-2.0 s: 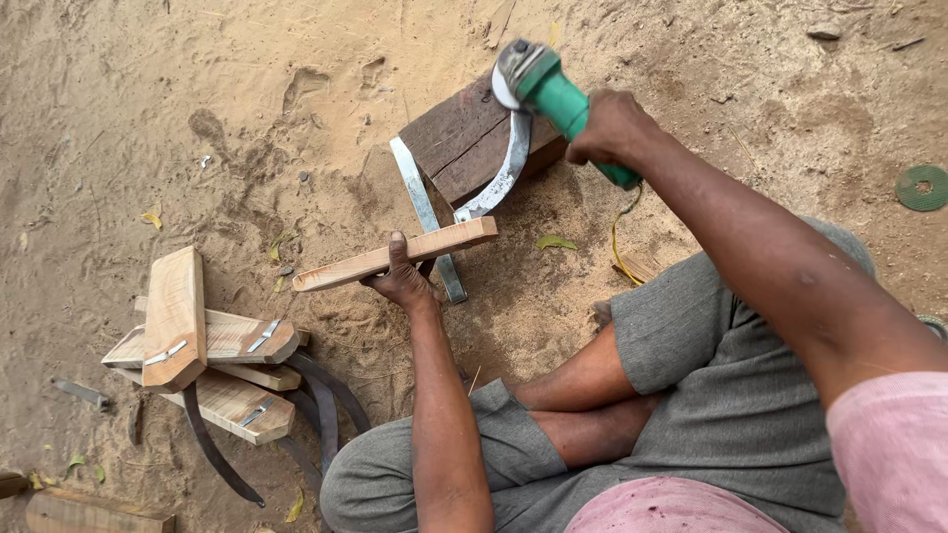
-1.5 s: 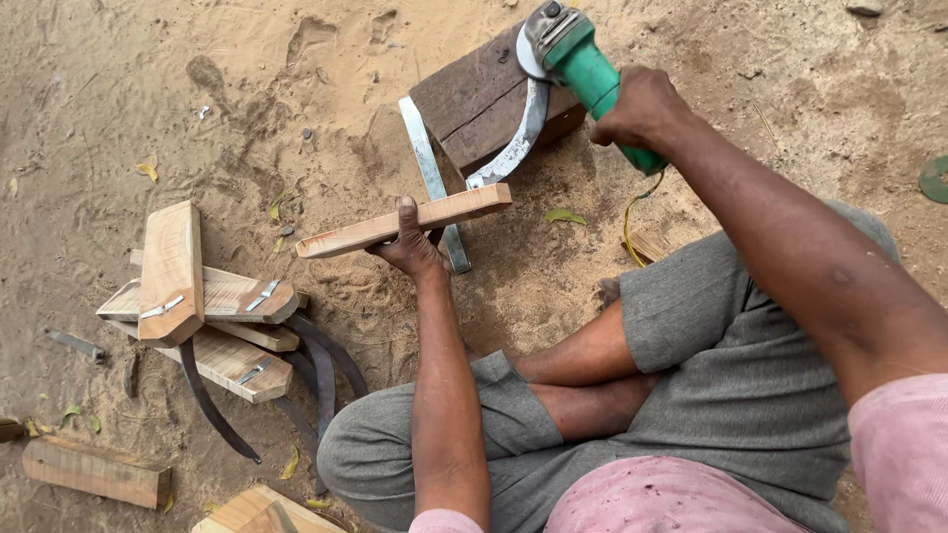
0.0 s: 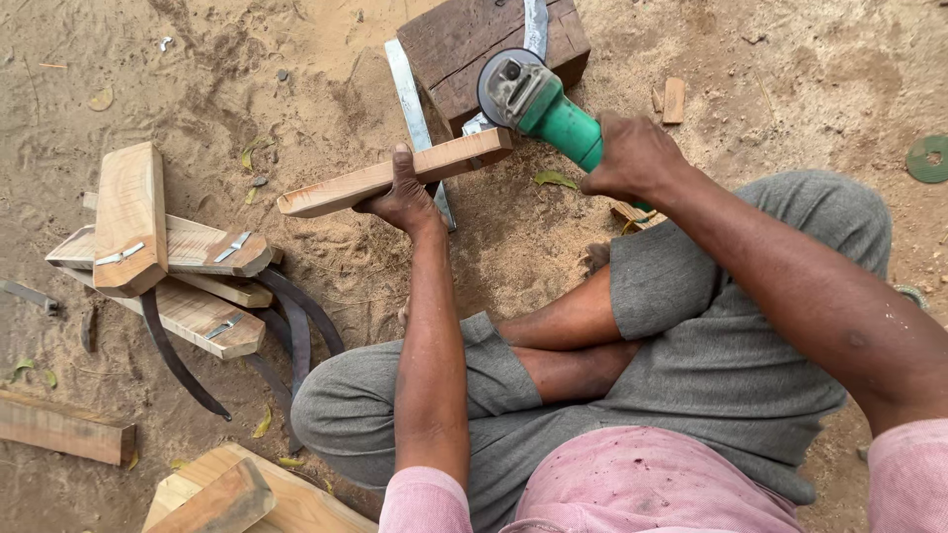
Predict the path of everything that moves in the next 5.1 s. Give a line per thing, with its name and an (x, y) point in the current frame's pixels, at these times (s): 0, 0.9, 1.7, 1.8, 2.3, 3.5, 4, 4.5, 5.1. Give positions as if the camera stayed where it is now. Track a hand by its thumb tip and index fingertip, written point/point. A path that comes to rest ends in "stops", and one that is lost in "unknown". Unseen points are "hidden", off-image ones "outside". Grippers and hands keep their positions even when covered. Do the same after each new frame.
green angle grinder: (563, 126) (585, 100) (612, 58) (612, 57) (609, 83) (598, 11) (586, 63) (560, 135) (589, 44)
wooden board with curved blade: (397, 172) (381, 172) (375, 165) (372, 165) (373, 164) (373, 170) (369, 165) (362, 173) (362, 161)
left hand: (403, 156)/(354, 185) (388, 158)/(339, 176) (379, 148)/(334, 157) (379, 149)/(334, 157) (388, 149)/(320, 163) (388, 152)/(317, 158) (385, 151)/(309, 161) (397, 152)/(295, 177) (386, 148)/(300, 156)
right hand: (597, 189)/(609, 147) (616, 166)/(631, 125) (638, 114)/(653, 68) (639, 122)/(651, 73) (621, 148)/(641, 110) (622, 84)/(640, 42) (613, 128)/(626, 88) (589, 189)/(595, 149) (618, 109)/(628, 69)

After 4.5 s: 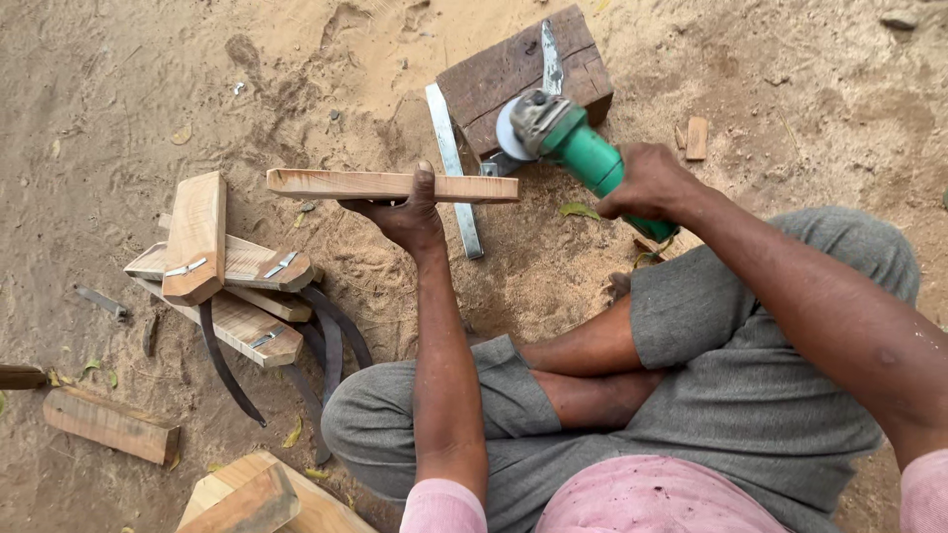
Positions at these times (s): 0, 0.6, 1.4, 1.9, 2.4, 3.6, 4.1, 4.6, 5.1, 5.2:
green angle grinder: (585, 155) (616, 70) (813, 2) outside (701, 46) (639, 100) (651, 94) (644, 91) (642, 72) (618, 83)
wooden board with curved blade: (394, 187) (394, 176) (458, 219) (548, 228) (540, 283) (533, 275) (557, 289) (555, 294) (567, 287) (567, 285)
left hand: (427, 168)/(332, 189) (417, 164)/(338, 169) (389, 255)/(400, 192) (591, 306)/(526, 275) (568, 298)/(536, 261) (552, 277)/(538, 262) (577, 288)/(564, 275) (580, 300)/(532, 261) (604, 306)/(526, 260) (608, 304)/(527, 260)
right hand: (613, 209)/(620, 170) (644, 132)/(656, 94) (765, 79)/(782, 34) (787, 80)/(800, 42) (696, 121)/(702, 81) (655, 171)/(662, 117) (660, 163)/(676, 116) (650, 161)/(665, 115) (648, 138)/(666, 90) (639, 146)/(655, 96)

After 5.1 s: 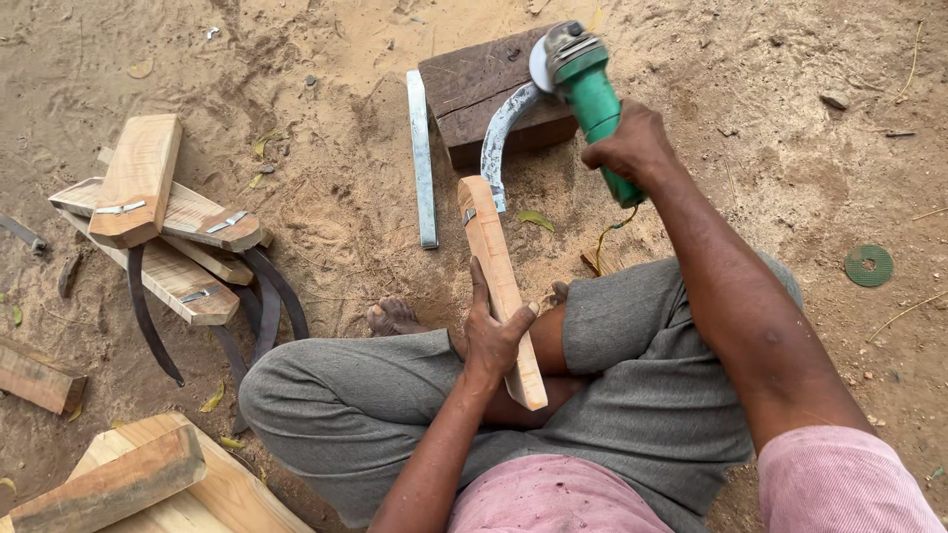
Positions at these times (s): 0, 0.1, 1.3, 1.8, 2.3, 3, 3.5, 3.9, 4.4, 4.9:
green angle grinder: (592, 102) (571, 109) (570, 144) (599, 108) (570, 129) (616, 98) (547, 159) (587, 90) (621, 113) (598, 159)
wooden board with curved blade: (501, 287) (501, 286) (484, 289) (483, 292) (481, 291) (361, 208) (358, 203) (362, 203) (516, 285) (530, 315)
left hand: (531, 309)/(467, 257) (535, 307)/(468, 257) (509, 302)/(492, 282) (504, 297)/(490, 277) (500, 295)/(490, 279) (429, 251)/(358, 187) (355, 187)/(358, 185) (361, 188)/(365, 186) (531, 294)/(513, 277) (539, 315)/(535, 309)
right hand: (591, 162)/(612, 123) (583, 168)/(603, 126) (596, 205)/(600, 165) (598, 172)/(621, 134) (588, 186)/(604, 150) (608, 161)/(620, 123) (572, 215)/(570, 181) (604, 150)/(613, 115) (645, 176)/(643, 134) (628, 215)/(620, 176)

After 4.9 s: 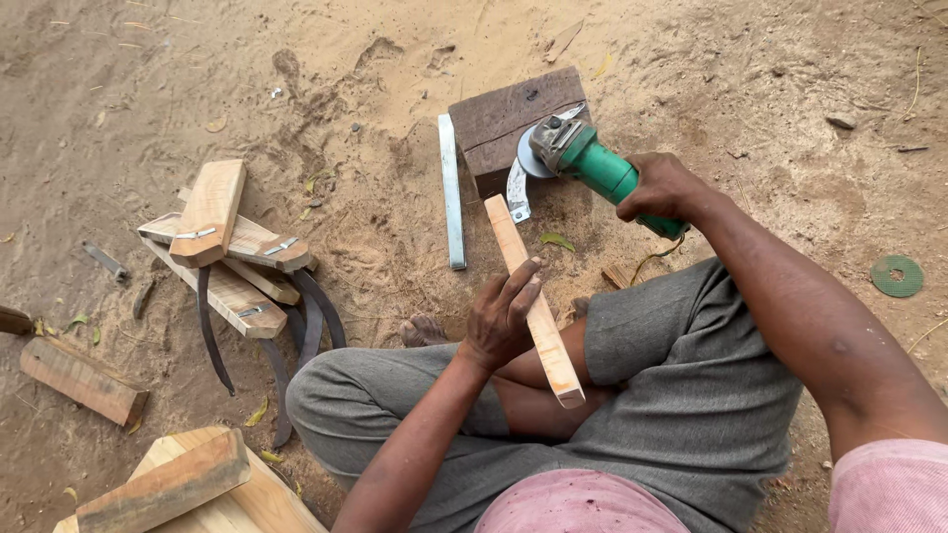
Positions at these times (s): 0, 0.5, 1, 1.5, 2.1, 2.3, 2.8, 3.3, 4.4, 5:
green angle grinder: (601, 169) (651, 139) (752, 82) (797, 116) (807, 102) (794, 87) (816, 95) (797, 135) (795, 105) (770, 144)
wooden board with curved blade: (532, 296) (522, 301) (340, 148) (487, 75) (485, 112) (481, 118) (488, 143) (510, 161) (483, 188) (323, 218)
left hand: (541, 299)/(535, 287) (538, 288)/(512, 267) (397, 110)/(330, 114) (516, 11)/outside (471, 11)/outside (530, 62)/(475, 43) (527, 87)/(448, 53) (541, 119)/(474, 80) (496, 141)/(430, 117) (240, 239)/(268, 247)
right hand: (629, 219)/(623, 186) (651, 187)/(663, 161) (716, 136)/(741, 104) (758, 154)/(782, 120) (770, 128)/(795, 94) (770, 129)/(787, 102) (785, 113)/(781, 110) (774, 130)/(770, 124) (782, 121)/(777, 120) (422, 358)/(430, 348)

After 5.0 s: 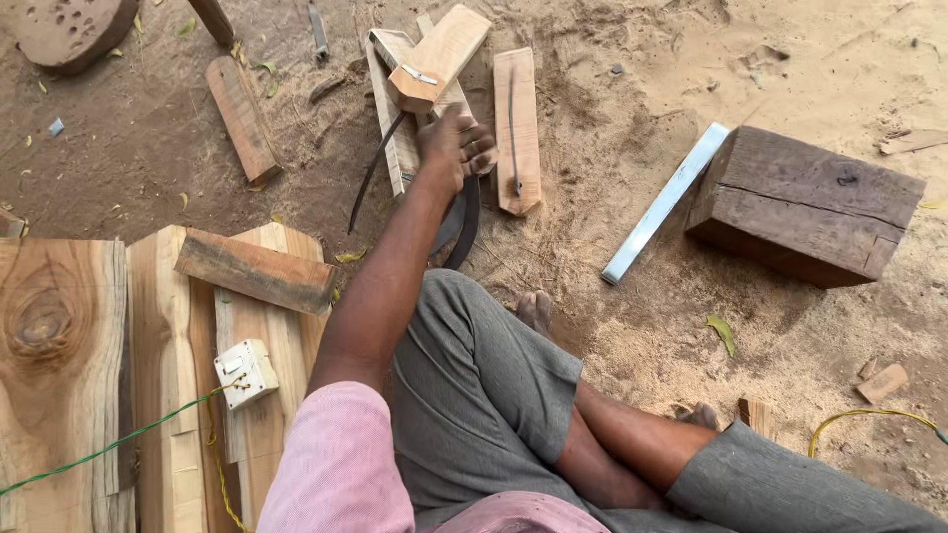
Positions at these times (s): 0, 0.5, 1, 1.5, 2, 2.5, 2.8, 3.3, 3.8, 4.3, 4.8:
green angle grinder: outside outside outside outside outside (930, 325) (912, 327) (869, 337) (887, 340) (873, 343) (858, 343)
wooden board with curved blade: (440, 56) (441, 75) (541, 173) (675, 283) (720, 305) (692, 318) (690, 320) stops
left hand: (456, 106)/(466, 126) (384, 69)/(395, 78) outside (743, 240)/(710, 167) (664, 368)/(657, 310) (690, 365)/(674, 326) (687, 366)/(677, 316) (688, 365)/(675, 343) (683, 360)/(671, 338) (685, 367)/(678, 340) (686, 370)/(670, 320)
right hand: (507, 320)/(514, 313) (510, 332)/(519, 317) (813, 365)/(846, 346) outside outside (884, 379)/(928, 358) (872, 382)/(912, 358) (847, 394)/(881, 361) (849, 401)/(887, 377) (843, 401)/(885, 375) (838, 403)/(878, 384)

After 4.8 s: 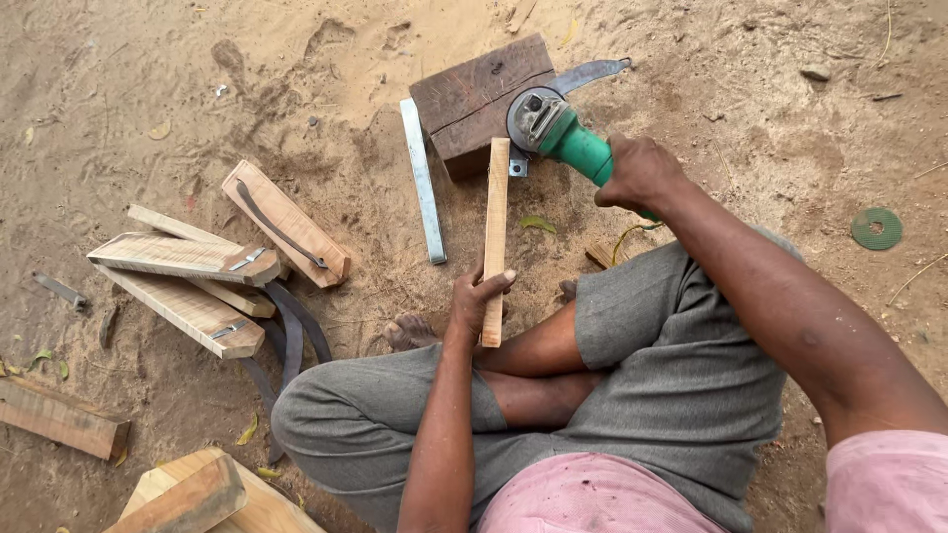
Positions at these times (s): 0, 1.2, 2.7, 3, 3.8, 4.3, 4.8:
green angle grinder: (581, 150) (595, 101) (578, 134) (568, 139) (614, 114) stops
wooden board with curved blade: (495, 241) (501, 241) (499, 244) (505, 269) (516, 301) (524, 298) (521, 295)
left hand: (511, 274)/(484, 248) (519, 281)/(488, 251) (516, 272)/(506, 263) (524, 296)/(521, 294) (545, 330)/(510, 295) (556, 335)/(507, 305) (550, 328)/(509, 299)
right hand: (609, 196)/(617, 161) (602, 157)/(627, 124) (597, 188)/(614, 151) (590, 192)/(606, 151) (614, 172)/(636, 121) stops

